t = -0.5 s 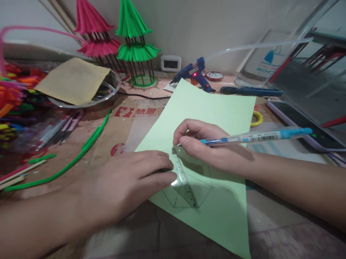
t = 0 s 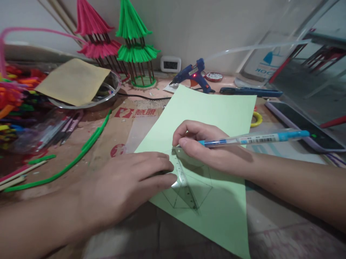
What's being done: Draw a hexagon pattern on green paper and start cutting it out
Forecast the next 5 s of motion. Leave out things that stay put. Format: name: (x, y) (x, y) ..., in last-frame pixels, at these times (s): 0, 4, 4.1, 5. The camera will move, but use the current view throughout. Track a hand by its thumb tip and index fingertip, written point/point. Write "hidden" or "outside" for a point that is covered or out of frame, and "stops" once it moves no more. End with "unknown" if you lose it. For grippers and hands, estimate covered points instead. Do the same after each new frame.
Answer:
blue mechanical pencil: (249, 140) (219, 142) (223, 145) (239, 140)
clear plastic triangle ruler: (178, 182) hidden (172, 172) (177, 183)
right hand: (177, 141)/(176, 147) (171, 138)/(176, 145) (173, 138)/(177, 145) (180, 134)/(183, 139)

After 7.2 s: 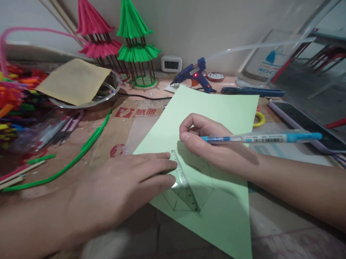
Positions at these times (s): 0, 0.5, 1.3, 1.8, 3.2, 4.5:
left hand: (169, 182)/(176, 168) (167, 181)/(175, 179) (165, 183)/(174, 182) (164, 182)/(172, 183) (171, 181)/(176, 170) (168, 179)/(176, 169)

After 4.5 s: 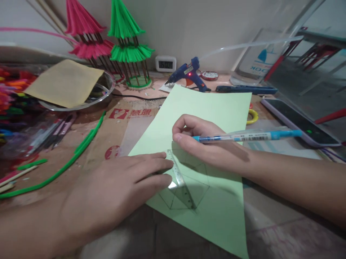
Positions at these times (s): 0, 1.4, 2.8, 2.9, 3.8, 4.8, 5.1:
blue mechanical pencil: (241, 137) (239, 137) (239, 137) (239, 137) (235, 143) stops
left hand: (164, 179)/(173, 169) (164, 197)/(181, 185) (172, 205)/(182, 191) (173, 205)/(183, 189) (167, 206)/(184, 198) (170, 204)/(179, 187) (173, 205)/(182, 186)

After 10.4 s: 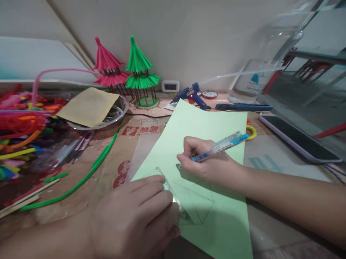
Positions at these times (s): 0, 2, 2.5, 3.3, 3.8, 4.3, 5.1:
blue mechanical pencil: (219, 147) hidden (238, 201) (199, 185) (199, 186) (190, 170) (192, 178)
clear plastic triangle ruler: (171, 198) (168, 188) hidden hidden hidden hidden hidden
left hand: (177, 217)/(168, 221) (169, 182)/(167, 171) (171, 187)/(168, 177) (165, 181)/(166, 173) (142, 152)/(142, 140) (159, 165)/(158, 154) (160, 160)/(159, 139)

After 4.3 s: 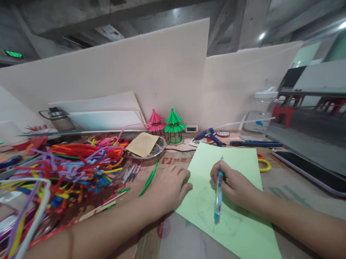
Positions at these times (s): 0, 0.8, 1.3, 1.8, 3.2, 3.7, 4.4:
blue mechanical pencil: (219, 191) (222, 198) (222, 198) (221, 197) (218, 198) (218, 198) (220, 201)
left hand: (193, 186)/(191, 177) (193, 181)/(191, 165) (190, 182)/(188, 166) (192, 185)/(191, 168) (194, 182)/(194, 164) (192, 183)/(192, 166) (197, 175)/(195, 168)
right hand: (218, 180)/(215, 178) (209, 182)/(215, 184) (209, 182)/(214, 183) (209, 183)/(214, 183) (208, 185)/(211, 184) (208, 185)/(210, 185) (210, 187)/(211, 188)

